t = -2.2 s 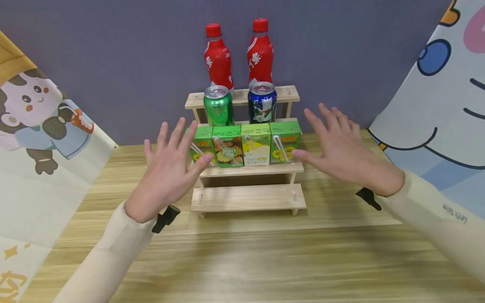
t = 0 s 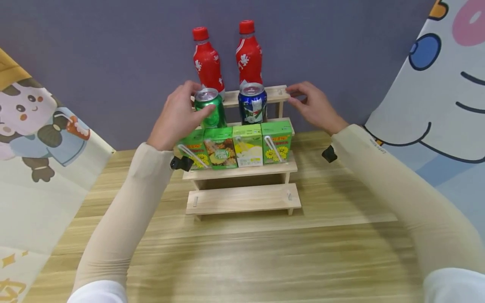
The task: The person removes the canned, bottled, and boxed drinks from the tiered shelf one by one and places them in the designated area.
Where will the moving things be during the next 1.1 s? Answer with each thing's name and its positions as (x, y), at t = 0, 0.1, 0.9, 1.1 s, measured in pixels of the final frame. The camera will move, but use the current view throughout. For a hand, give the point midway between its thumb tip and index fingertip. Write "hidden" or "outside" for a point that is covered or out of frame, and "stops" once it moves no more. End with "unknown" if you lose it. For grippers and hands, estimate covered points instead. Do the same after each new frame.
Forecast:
left hand: (209, 98) (209, 98) (196, 41) (201, 28)

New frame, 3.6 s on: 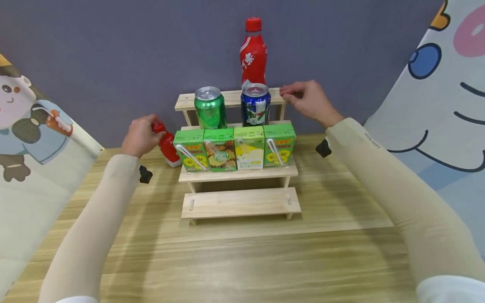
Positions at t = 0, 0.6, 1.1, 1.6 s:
left hand: (161, 129) (168, 126) (159, 102) (183, 62)

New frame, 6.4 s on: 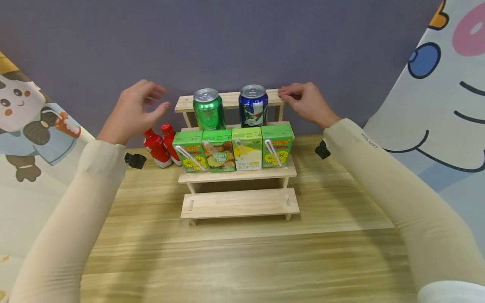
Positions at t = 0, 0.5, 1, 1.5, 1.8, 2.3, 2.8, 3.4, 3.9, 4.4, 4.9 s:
green soda can: (208, 109) (208, 109) (209, 109) (209, 110) (189, 99) (149, 107) (155, 144) (169, 161) (171, 161) (173, 167) (173, 167)
left hand: (167, 100) (201, 102) (212, 104) (210, 103) (186, 88) (141, 96) (150, 137) (169, 159) (171, 159) (160, 138) (191, 103)

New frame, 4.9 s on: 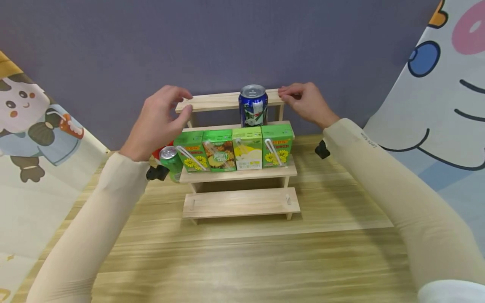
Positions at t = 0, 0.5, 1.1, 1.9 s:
blue Pepsi can: (253, 106) (253, 106) (256, 106) (234, 94)
left hand: (191, 103) (248, 95) (262, 97) (234, 78)

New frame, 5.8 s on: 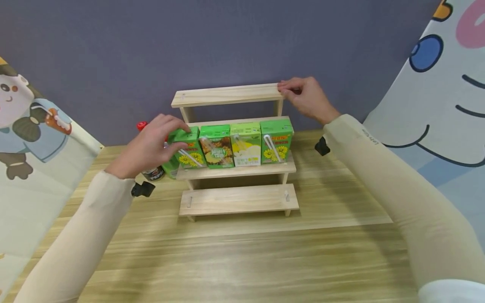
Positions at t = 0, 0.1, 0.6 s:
green drink carton with yellow flowers: (187, 148) (183, 147) (138, 162)
left hand: (187, 141) (181, 139) (131, 158)

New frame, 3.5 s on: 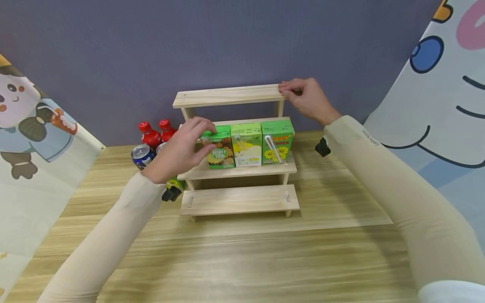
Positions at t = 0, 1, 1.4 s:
green drink carton with brown picture: (218, 147) (139, 146) (112, 168)
left hand: (218, 141) (127, 149) (97, 170)

